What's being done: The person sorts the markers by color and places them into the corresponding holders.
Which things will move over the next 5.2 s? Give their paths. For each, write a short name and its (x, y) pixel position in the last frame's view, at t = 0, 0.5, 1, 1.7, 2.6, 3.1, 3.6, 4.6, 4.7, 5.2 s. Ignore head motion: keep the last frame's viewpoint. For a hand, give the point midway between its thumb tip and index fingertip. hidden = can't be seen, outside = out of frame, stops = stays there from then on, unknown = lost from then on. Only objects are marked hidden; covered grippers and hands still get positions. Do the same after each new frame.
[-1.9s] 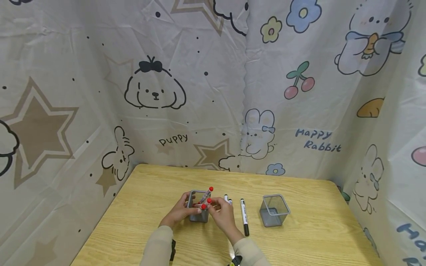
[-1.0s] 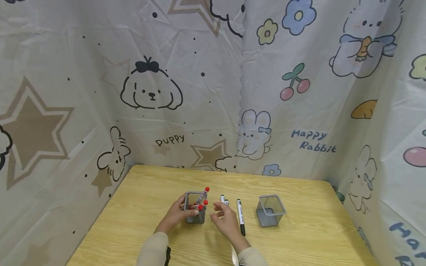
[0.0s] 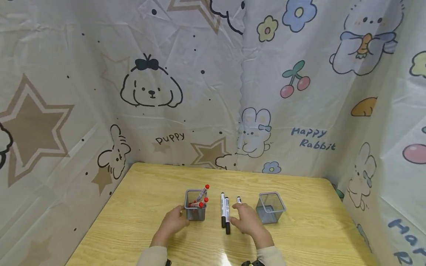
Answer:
left hand: (184, 211) (185, 214) (194, 218) (209, 222) (219, 219) (222, 219) (223, 218) (220, 211) stops
right hand: (226, 210) (238, 209) (247, 209) (261, 205) (270, 204) (268, 203) (263, 207) stops

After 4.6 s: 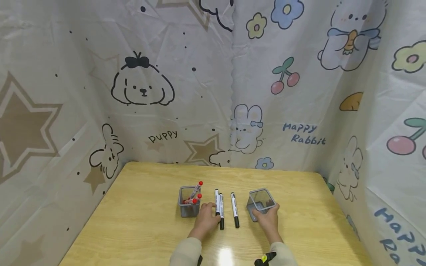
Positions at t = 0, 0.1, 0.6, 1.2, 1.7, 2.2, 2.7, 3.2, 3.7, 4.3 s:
white marker with black cap: (217, 205) (217, 205) (217, 205) (217, 204) (219, 200) (222, 201) (223, 198) (227, 196) (231, 196) (233, 194)
left hand: (214, 207) (214, 207) (215, 205) (215, 203) (217, 208) (219, 203) (218, 198) (222, 196) (226, 195) (228, 192)

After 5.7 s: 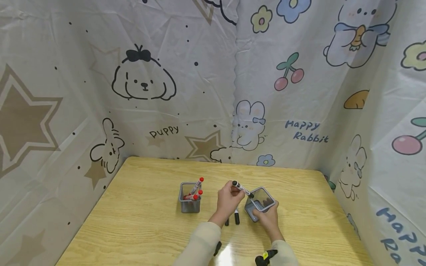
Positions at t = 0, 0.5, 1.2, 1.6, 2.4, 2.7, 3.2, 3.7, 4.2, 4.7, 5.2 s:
white marker with black cap: (243, 189) (247, 191) (252, 195) (254, 198) stops
white marker with black cap: (227, 222) (227, 222) (227, 222) (227, 222) (227, 222) (227, 222) (227, 222) (227, 222) (227, 222) (225, 197) (222, 206)
left hand: (237, 187) (240, 188) (244, 191) (245, 192) (245, 193) (243, 194) (241, 198) (231, 201) (229, 203) (224, 204) (224, 203)

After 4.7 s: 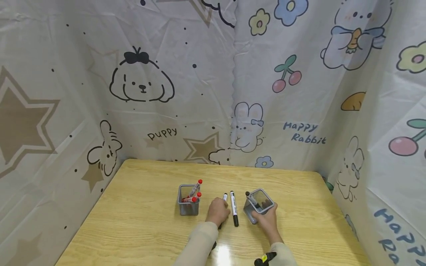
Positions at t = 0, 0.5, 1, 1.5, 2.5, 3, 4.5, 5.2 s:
white marker with black cap: (225, 199) (223, 209) (230, 206) (233, 198) (238, 195) (239, 187) (247, 197) (249, 196)
left hand: (223, 206) (222, 205) (227, 202) (228, 193) (233, 189) (234, 181) (240, 190) (241, 189)

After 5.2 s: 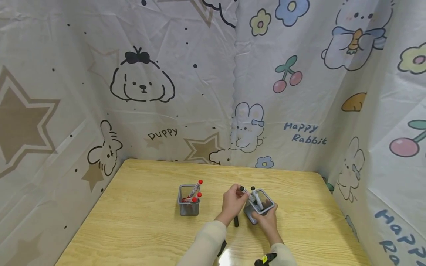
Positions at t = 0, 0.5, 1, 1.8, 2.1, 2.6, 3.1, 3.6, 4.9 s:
white marker with black cap: (236, 220) (236, 220) (236, 220) (236, 220) (236, 220) (236, 220) (236, 220) (236, 220) (233, 202)
left hand: (241, 189) (242, 190) (243, 192) (243, 194) (242, 198) (239, 204) (235, 206) (232, 209) (230, 203)

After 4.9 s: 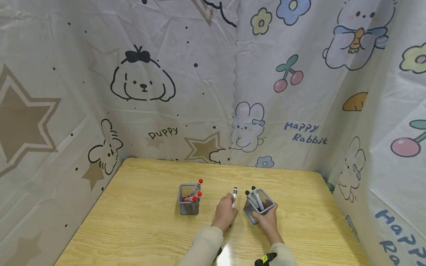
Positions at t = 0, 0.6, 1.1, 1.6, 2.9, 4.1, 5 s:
white marker with black cap: (234, 201) (237, 198) (242, 194) (244, 192) (247, 192) (254, 201) (255, 203)
left hand: (230, 203) (232, 199) (237, 195) (239, 190) (239, 187) (245, 193) (249, 199)

